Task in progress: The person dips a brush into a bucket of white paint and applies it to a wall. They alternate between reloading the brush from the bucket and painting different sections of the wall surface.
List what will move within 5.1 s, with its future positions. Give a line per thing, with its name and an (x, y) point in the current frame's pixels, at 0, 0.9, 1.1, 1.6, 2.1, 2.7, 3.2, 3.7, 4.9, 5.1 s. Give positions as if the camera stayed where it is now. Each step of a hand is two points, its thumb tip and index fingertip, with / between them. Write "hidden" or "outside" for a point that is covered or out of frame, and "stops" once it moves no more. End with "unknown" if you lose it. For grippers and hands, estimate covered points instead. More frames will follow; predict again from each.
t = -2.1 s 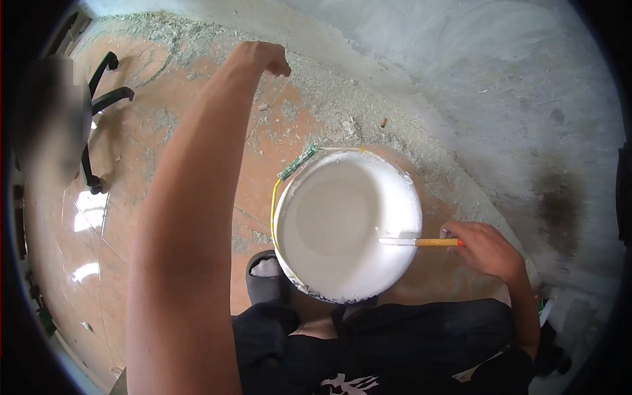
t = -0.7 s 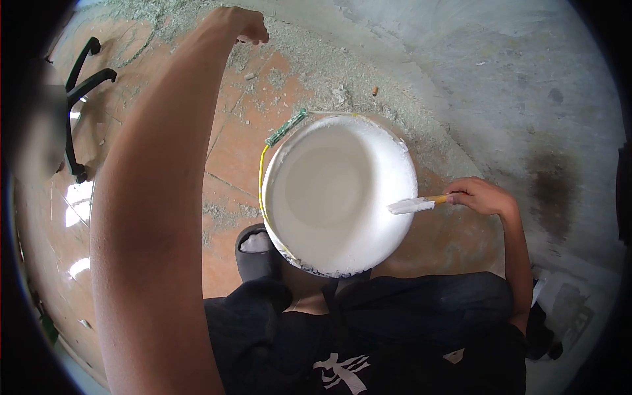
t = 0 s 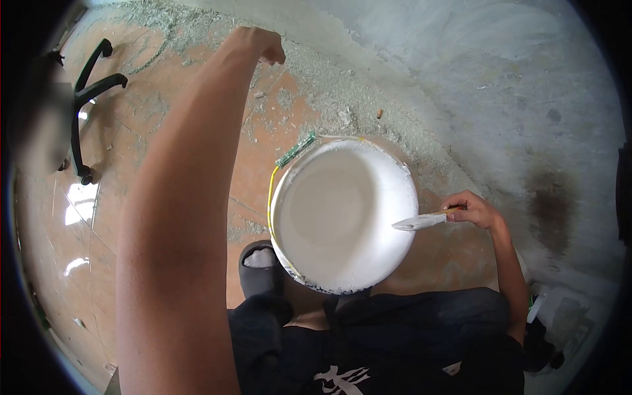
paintbrush with yellow and red handle: (434, 218) (422, 207) (442, 199) (428, 213) (418, 212) (415, 214) (411, 212) (413, 213) (413, 202) (412, 207)
right hand: (448, 219)/(443, 219) (438, 197)/(439, 214) (441, 188)/(439, 206) (431, 193)/(438, 205) (430, 191)/(438, 199) (426, 196)/(432, 200) (427, 191)/(432, 198) (427, 195)/(430, 200) (435, 210)/(432, 202) (433, 217)/(432, 209)

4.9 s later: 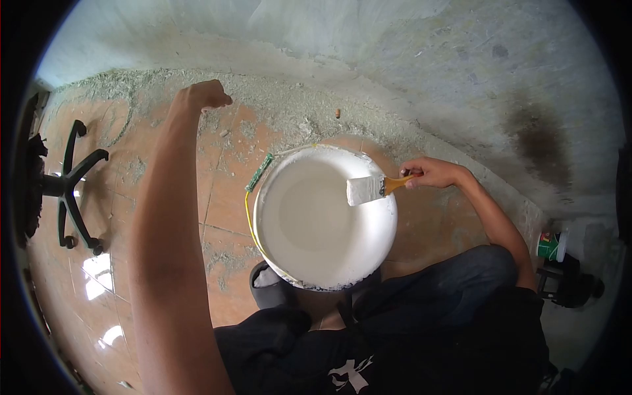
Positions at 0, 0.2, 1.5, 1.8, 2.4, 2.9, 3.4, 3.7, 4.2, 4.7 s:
paintbrush with yellow and red handle: (384, 185) (384, 190) (393, 190) (396, 189) (389, 175) outside hidden hidden hidden hidden
left hand: (227, 101)/(215, 102) (227, 103)/(215, 104) (229, 103)/(216, 105) (230, 102)/(217, 106) (239, 108)/(226, 108) (240, 101)/(232, 98) (235, 100)/(236, 97) (241, 99)/(236, 96) (247, 100)/(239, 99) (240, 103)/(238, 102)
right hand: (408, 185)/(404, 179) (408, 193)/(405, 186) (396, 174)/(405, 182) (394, 178)/(403, 185) (406, 174)/(399, 180) (475, 9)/(458, 1) unknown

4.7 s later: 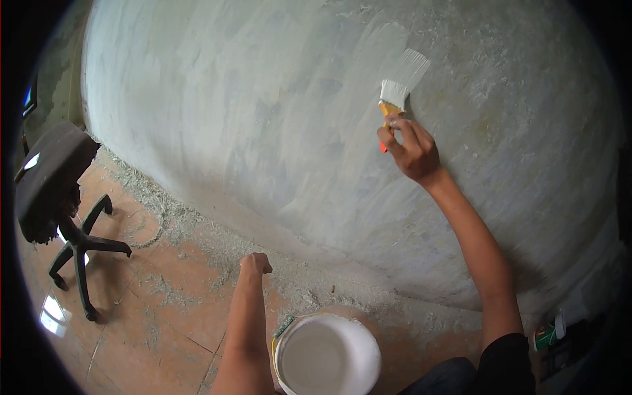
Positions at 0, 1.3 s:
paintbrush with yellow and red handle: (390, 110) (318, 234)
right hand: (391, 131)/(386, 129) (324, 239)/(319, 233)

